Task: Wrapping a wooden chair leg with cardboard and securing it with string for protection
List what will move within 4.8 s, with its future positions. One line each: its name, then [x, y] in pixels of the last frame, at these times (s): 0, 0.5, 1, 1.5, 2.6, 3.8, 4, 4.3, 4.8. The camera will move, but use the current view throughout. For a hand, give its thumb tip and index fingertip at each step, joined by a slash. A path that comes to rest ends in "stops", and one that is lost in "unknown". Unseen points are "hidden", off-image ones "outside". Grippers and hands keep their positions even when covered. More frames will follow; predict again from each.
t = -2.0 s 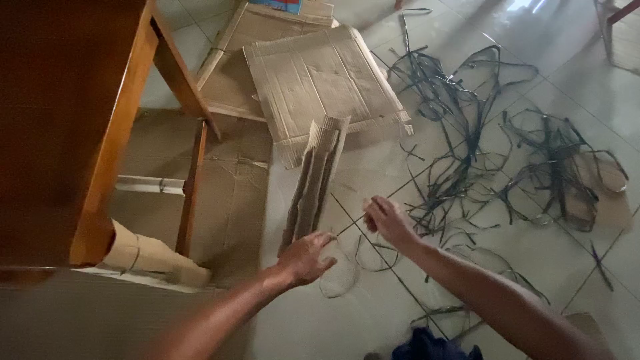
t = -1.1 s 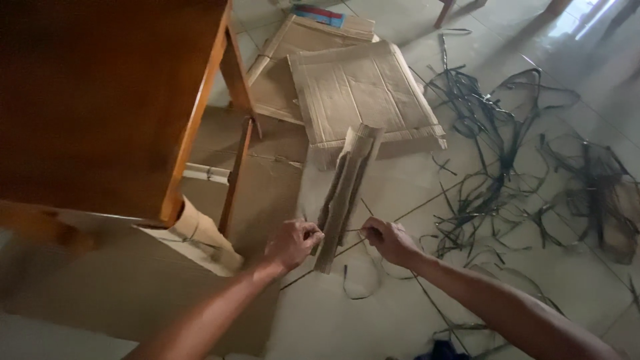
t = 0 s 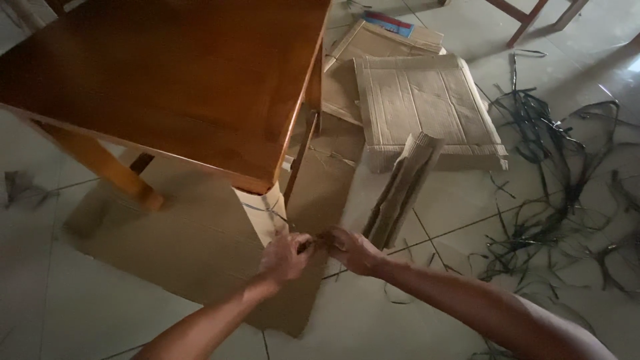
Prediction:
short black plastic string: [319, 239] [313, 234] [322, 200] [324, 203] [264, 226] [258, 252] [257, 254] [255, 254] [252, 249]
left hand: [315, 247]/[311, 245] [243, 251]/[222, 243] [287, 218]/[258, 209] [279, 217]/[254, 208] [206, 207]/[239, 200] [242, 260]/[248, 255] [247, 253]/[256, 251] [248, 252]/[257, 252] [255, 259]/[263, 265]
right hand: [320, 249]/[319, 238] [311, 233]/[321, 235] [316, 192]/[321, 203] [317, 198]/[324, 191] [232, 236]/[257, 220] [268, 252]/[268, 253] [268, 268]/[263, 265] [266, 278]/[259, 268] [247, 250]/[247, 244]

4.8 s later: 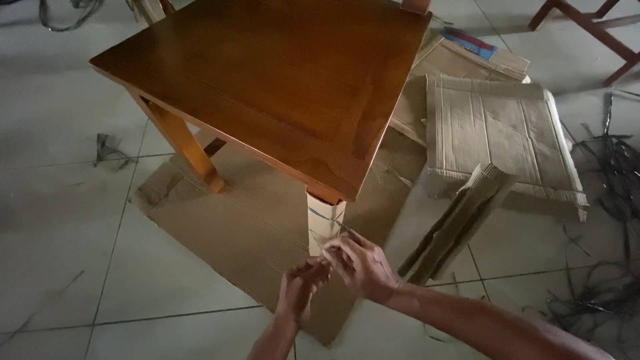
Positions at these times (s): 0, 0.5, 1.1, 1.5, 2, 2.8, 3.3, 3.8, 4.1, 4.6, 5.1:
short black plastic string: [325, 254] [323, 256] [324, 247] [324, 249] [323, 248] [324, 244] [323, 241] [322, 248] [325, 246] stops
left hand: [322, 263]/[328, 270] [323, 263]/[329, 269] [320, 260]/[320, 254] [321, 260]/[321, 254] [321, 255]/[322, 256] [311, 250]/[321, 246] [320, 254]/[326, 246] [322, 263]/[322, 256] [310, 264]/[310, 250] [319, 266]/[325, 260] [314, 268]/[323, 261]
right hand: [328, 255]/[329, 249] [324, 251]/[323, 244] [335, 258]/[326, 247] [335, 259]/[330, 251] [333, 258]/[334, 254] [333, 253]/[333, 252] [333, 251]/[332, 247] [333, 257]/[329, 252] [340, 249]/[342, 244] [345, 241]/[346, 230] [348, 246]/[350, 235]

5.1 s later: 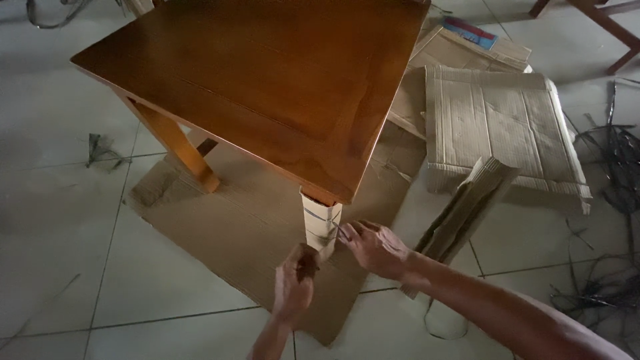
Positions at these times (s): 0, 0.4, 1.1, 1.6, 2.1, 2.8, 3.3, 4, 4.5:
left hand: [310, 265]/[319, 257] [288, 236]/[310, 251] [311, 259]/[310, 255] [318, 268]/[321, 262] [313, 253]/[315, 239] [317, 246]/[318, 239] stops
right hand: [345, 242]/[347, 231] [349, 239]/[346, 228] [344, 241]/[348, 241] [333, 249]/[324, 245] [326, 250]/[326, 241] [341, 253]/[330, 241] [335, 249]/[336, 237] [330, 253]/[329, 240] [331, 250]/[329, 244]

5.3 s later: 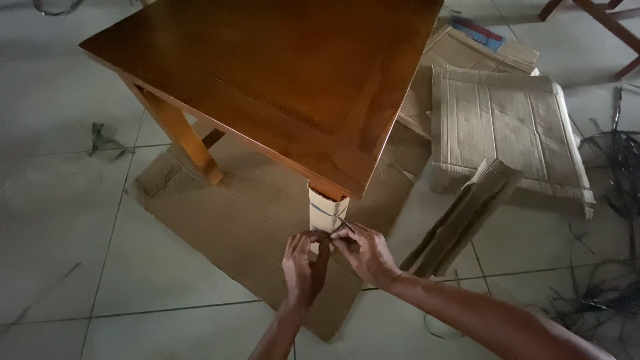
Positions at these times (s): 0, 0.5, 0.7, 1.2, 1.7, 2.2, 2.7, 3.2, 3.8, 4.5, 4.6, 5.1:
left hand: [326, 244]/[324, 240] [319, 240]/[315, 236] [320, 238]/[317, 234] [316, 238]/[315, 235] [334, 262]/[327, 263] [351, 298]/[353, 292] [407, 314]/[404, 308] [433, 321]/[436, 314] [431, 322]/[434, 313] [453, 323]/[459, 315] stops
right hand: [337, 244]/[336, 239] [349, 245]/[352, 239] [349, 249]/[350, 243] [352, 262]/[355, 259] [386, 266]/[379, 260] [429, 276]/[420, 271] [479, 302]/[471, 295] [496, 357]/[477, 336] outside/[584, 359] [568, 329]/[557, 325] [567, 328]/[556, 323] [551, 325]/[548, 313]

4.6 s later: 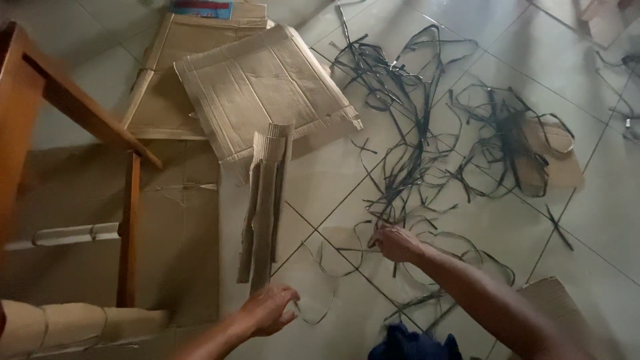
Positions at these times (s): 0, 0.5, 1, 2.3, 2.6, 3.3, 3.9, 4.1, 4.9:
short black plastic string: [372, 232] [370, 234] [292, 285] [241, 301] [233, 313] [167, 299] [169, 299] [174, 300] [147, 328]
left hand: [291, 315]/[295, 302] [292, 315]/[295, 301] [295, 278]/[293, 287] [228, 301]/[231, 301] [200, 332]/[201, 328] [100, 308]/[117, 303] [109, 302]/[127, 293] [115, 303]/[129, 300] outside/[98, 355]
right hand: [380, 242]/[375, 242] [375, 244]/[370, 236] [314, 311]/[294, 298] [244, 300]/[249, 300] [241, 295]/[245, 291] [164, 287]/[177, 296] [167, 301]/[161, 293] [174, 300]/[169, 293] [178, 305]/[191, 294]

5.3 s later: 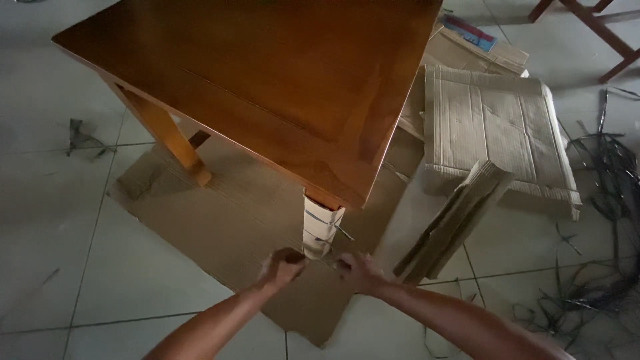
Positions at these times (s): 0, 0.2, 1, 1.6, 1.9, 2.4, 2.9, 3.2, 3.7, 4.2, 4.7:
left hand: [295, 260]/[297, 270] [301, 259]/[304, 266] [321, 267]/[325, 264] [318, 274]/[320, 277] [315, 275]/[321, 278] [312, 275]/[315, 282] [308, 273]/[314, 278] [309, 264]/[310, 279] [316, 270]/[317, 266] [307, 272]/[315, 262] [315, 265]/[316, 266]
right hand: [339, 275]/[340, 259] [344, 275]/[344, 271] [331, 282]/[327, 271] [328, 273]/[330, 272] [327, 271]/[322, 261] [326, 266]/[320, 265] [316, 282]/[306, 262] [321, 278]/[313, 267] [330, 273]/[323, 264] [330, 268]/[325, 260] [332, 274]/[327, 267]

